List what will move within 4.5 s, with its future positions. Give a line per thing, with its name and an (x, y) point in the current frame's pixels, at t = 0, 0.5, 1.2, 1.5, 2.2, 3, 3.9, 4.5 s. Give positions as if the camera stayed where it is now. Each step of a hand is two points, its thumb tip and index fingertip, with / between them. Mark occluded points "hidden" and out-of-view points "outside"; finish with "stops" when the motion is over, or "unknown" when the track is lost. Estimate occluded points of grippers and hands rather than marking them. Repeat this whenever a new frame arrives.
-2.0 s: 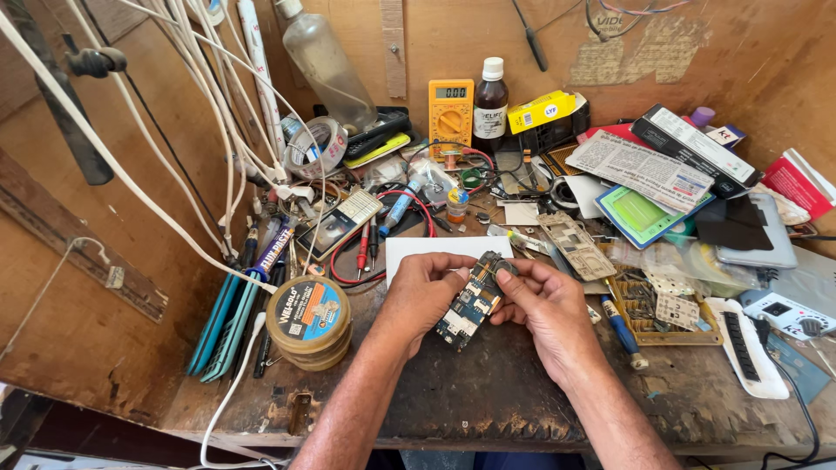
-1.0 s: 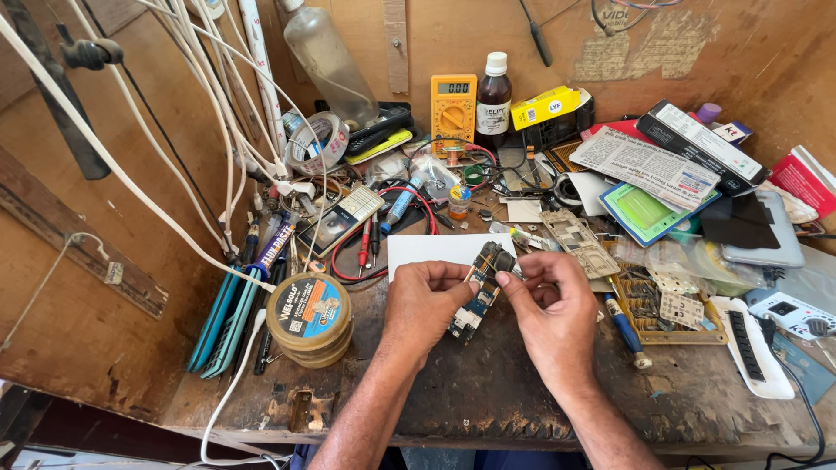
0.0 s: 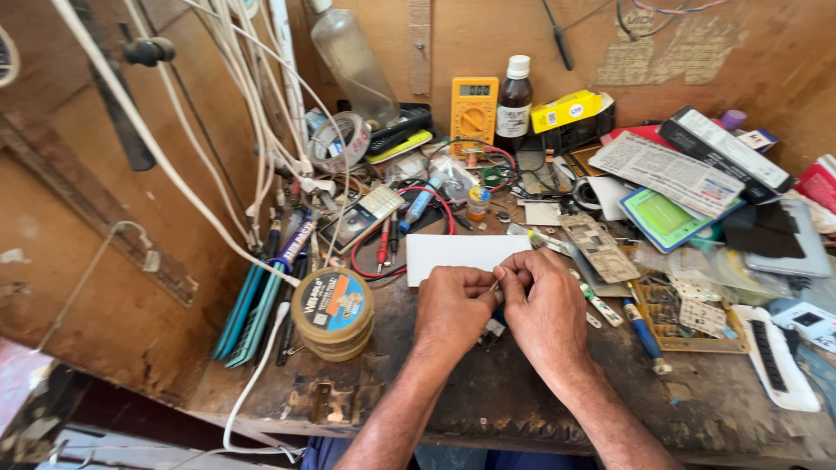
phone circuit board: (494, 311) (497, 293) (493, 289) (493, 286) (505, 268) (488, 276) stops
left hand: (500, 291)/(497, 282) (494, 290)/(477, 259) (489, 285)/(476, 258) (488, 286)/(484, 264) (509, 292)/(497, 249) (488, 271)/(501, 266) (483, 266)/(498, 264) (482, 267)/(497, 266)
right hand: (501, 272)/(510, 275) (511, 283)/(518, 283) (519, 279)/(521, 278) (529, 268)/(525, 266) (529, 237)/(524, 253) (504, 266)/(509, 262) (510, 266)/(513, 267) (513, 267)/(513, 264)

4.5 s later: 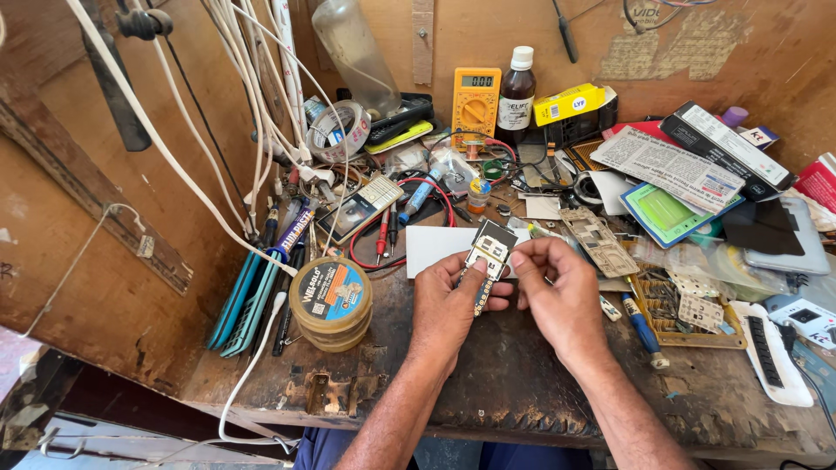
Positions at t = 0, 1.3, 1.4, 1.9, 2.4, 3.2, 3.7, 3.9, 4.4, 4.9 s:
phone circuit board: (487, 264) (494, 280) (482, 290) (474, 291) (479, 285) (502, 299) (476, 290) stops
white paper sheet: (445, 244) (445, 244) (445, 244) (445, 244) (445, 244) (445, 244) (445, 244) (445, 244) (462, 245) (493, 221)
curved metal tweezers: hidden (536, 274) (534, 273) (528, 271) (530, 268) (533, 269) (532, 263) (542, 268) (545, 278) (548, 288)
left hand: (483, 259)/(497, 259) (479, 304)/(482, 258) (482, 313)/(467, 254) (451, 326)/(437, 269) (475, 317)/(445, 262) (468, 301)/(491, 284) (464, 315)/(455, 276) stops
right hand: (514, 260)/(513, 257) (547, 262)/(548, 261) (546, 262)/(548, 263) (541, 265)/(542, 265) (541, 265)/(542, 266) (547, 265)/(549, 264) (542, 265)/(545, 260) (522, 264)/(522, 246) (491, 250)/(484, 221) (495, 218)/(500, 203)

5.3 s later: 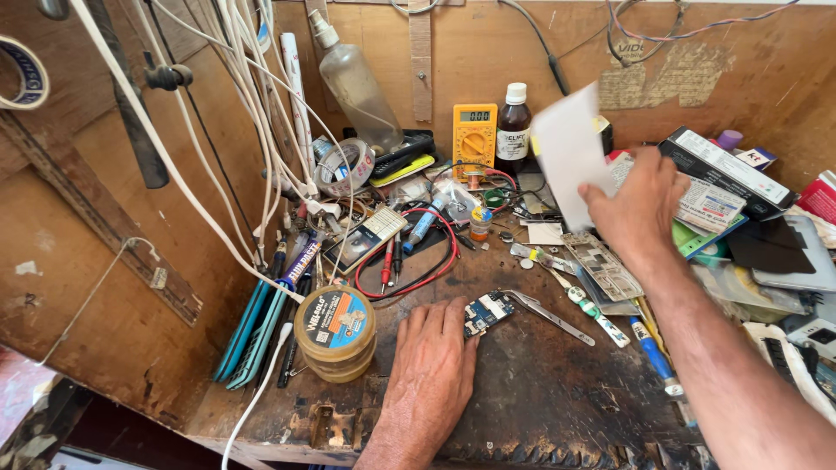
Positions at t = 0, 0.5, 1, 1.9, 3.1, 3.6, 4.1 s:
phone circuit board: (478, 316) (475, 315) (474, 308) (484, 297) (470, 289) stops
white paper sheet: (573, 157) (538, 206) stops
curved metal tweezers: (550, 317) (528, 305) (539, 284) (676, 285) (509, 279) stops
left hand: (471, 343)/(461, 300) (471, 344)/(461, 298) (474, 334)/(465, 294) (481, 320)/(471, 279) (467, 314)/(461, 292) (459, 315)/(453, 299) (461, 317)/(456, 286)
right hand: (586, 178)/(619, 149) (527, 315)/(539, 313) (519, 303)/(542, 293) (647, 286)/(656, 281) (523, 293)/(528, 284) stops

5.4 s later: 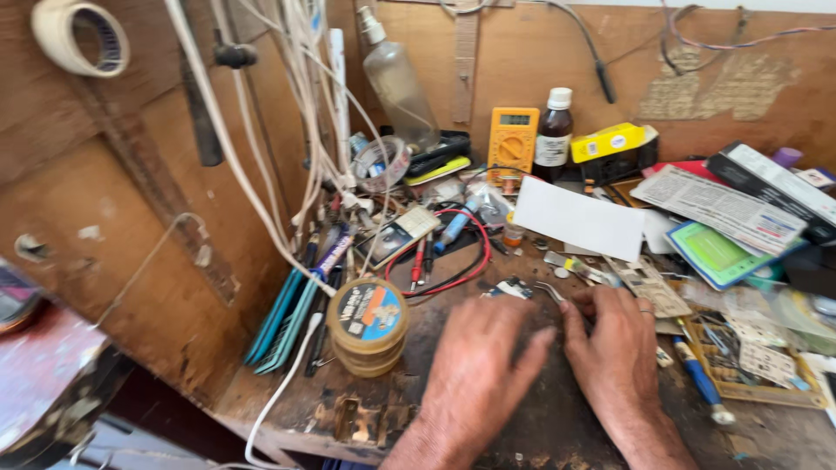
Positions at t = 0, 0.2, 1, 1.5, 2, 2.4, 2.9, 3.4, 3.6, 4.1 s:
curved metal tweezers: (554, 295) (551, 295) (574, 327) stops
teal phone keypad cover: (286, 329) (286, 329) (270, 313) (272, 308) (273, 310) (272, 306) (279, 348) (279, 348) (279, 348) (297, 331)
blue phone back cover: (270, 319) (270, 319) (252, 308) (253, 304) (254, 308) (252, 306) (261, 329) (261, 329) (261, 329) (282, 303)
left hand: (549, 338)/(531, 303) (564, 407)/(533, 401) (264, 397)/(275, 368) (290, 386)/(293, 369) (288, 388)/(286, 363) (281, 394)/(278, 360) (202, 432)/(214, 405) (217, 422)/(221, 401) (225, 399)/(223, 382) (295, 360)/(270, 348)
right hand: (568, 307)/(582, 308) (565, 306)/(579, 306) (350, 372)/(382, 278) (351, 368)/(391, 279) (353, 369)/(392, 280) (353, 367)/(392, 279) (349, 370)/(400, 280) (352, 365)/(400, 287) stops

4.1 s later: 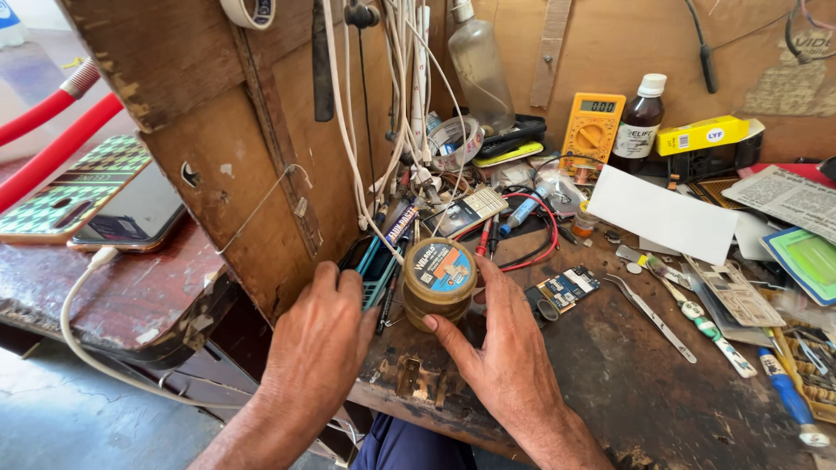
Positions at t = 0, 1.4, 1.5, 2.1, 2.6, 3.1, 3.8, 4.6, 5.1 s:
round amber jar with blue and orange label: (439, 281) (438, 287) (436, 284) (444, 272) (444, 271) (445, 272) (445, 274) (450, 265) (450, 265)
teal phone keypad cover: (378, 285) (377, 266) (377, 268) (357, 273) (358, 271) (374, 263) (367, 293) stops
blue phone back cover: (366, 257) (363, 257) (363, 261) (341, 267) (342, 264) (359, 256) (351, 275) stops
flat dark metal file: hidden hidden hidden hidden hidden hidden (334, 332) (617, 322) (603, 317)
left hand: (369, 313)/(348, 298) (353, 355)/(350, 327) (356, 351)/(357, 325) (354, 359)/(353, 346) (361, 351)/(364, 332) (349, 333)/(344, 304) (278, 381)/(284, 349) (545, 308)/(531, 262) (558, 325)/(542, 263)
right hand: (428, 322)/(475, 260) (424, 333)/(475, 258) (424, 327)/(476, 257) (446, 315)/(483, 270) (447, 314)/(484, 270) (450, 317)/(487, 270) (439, 321)/(485, 268) (644, 347)/(649, 331) (623, 334)/(629, 325)

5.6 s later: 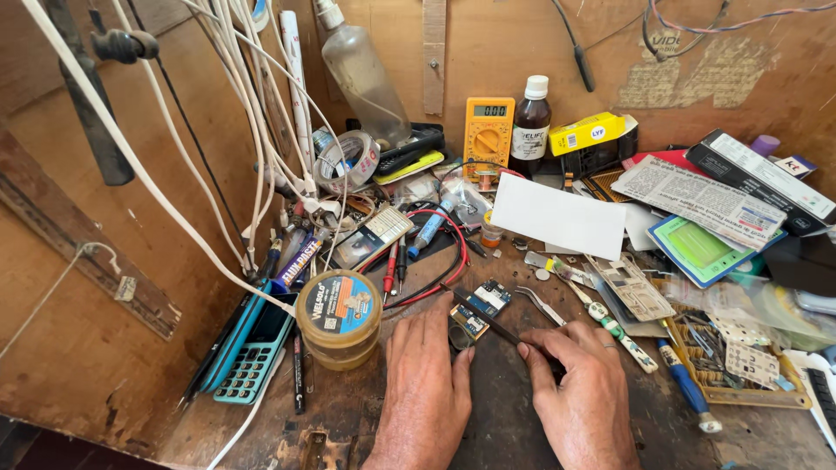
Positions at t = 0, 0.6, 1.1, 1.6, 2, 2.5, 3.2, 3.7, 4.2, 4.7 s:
flat dark metal file: (503, 332) (497, 330) (487, 323) (495, 327) (496, 327) (498, 327) (498, 327) (510, 342) (527, 362) (527, 362)
purple flux paste syringe: (298, 262) (298, 262) (298, 262) hidden hidden hidden (356, 262) (535, 310) (543, 317) (544, 316)
left hand: (463, 359)/(443, 292) (472, 353)/(454, 299) (313, 326)/(307, 285) (274, 243)/(289, 238) (273, 236)/(280, 226) (289, 242)/(294, 233) (377, 236)/(352, 256) (543, 317)/(542, 308) (507, 265)/(531, 265) (531, 284)/(540, 275)
right hand: (524, 349)/(527, 337) (523, 349)/(535, 331) (515, 347)/(531, 336) (518, 346)/(534, 333) (522, 348)/(538, 337) (522, 345)/(538, 337) (528, 344)/(538, 333) (536, 350)/(560, 299) (575, 338)/(548, 315) (565, 335)/(540, 335)

